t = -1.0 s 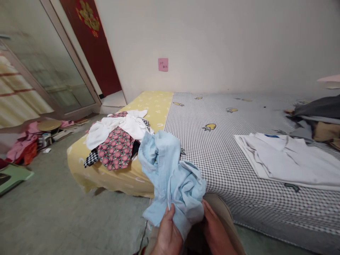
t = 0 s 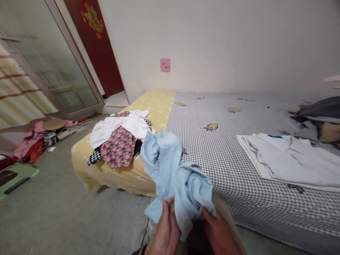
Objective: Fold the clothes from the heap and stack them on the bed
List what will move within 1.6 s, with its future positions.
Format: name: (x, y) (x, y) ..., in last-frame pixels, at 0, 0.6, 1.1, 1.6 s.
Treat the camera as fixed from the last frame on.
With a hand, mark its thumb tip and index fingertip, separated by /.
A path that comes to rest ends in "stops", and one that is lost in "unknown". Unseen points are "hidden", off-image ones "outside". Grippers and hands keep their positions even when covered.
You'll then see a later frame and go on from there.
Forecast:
left hand: (165, 200)/(174, 197) (168, 200)/(180, 197) (168, 201)/(178, 196) (163, 198)/(174, 191)

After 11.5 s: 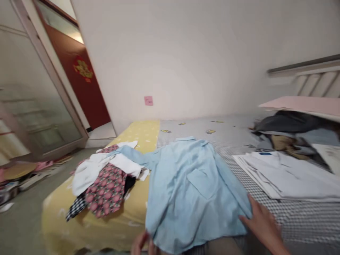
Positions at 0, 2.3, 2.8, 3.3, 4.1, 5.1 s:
light blue long-sleeved shirt: (189, 191) hidden hidden (189, 179) (186, 175) (190, 171)

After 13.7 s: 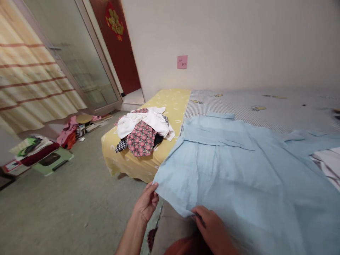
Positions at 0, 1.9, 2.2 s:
light blue long-sleeved shirt: (234, 177) (231, 146) (229, 151)
right hand: (196, 217)/(189, 214) (271, 109)/(274, 109) (279, 121)/(281, 120)

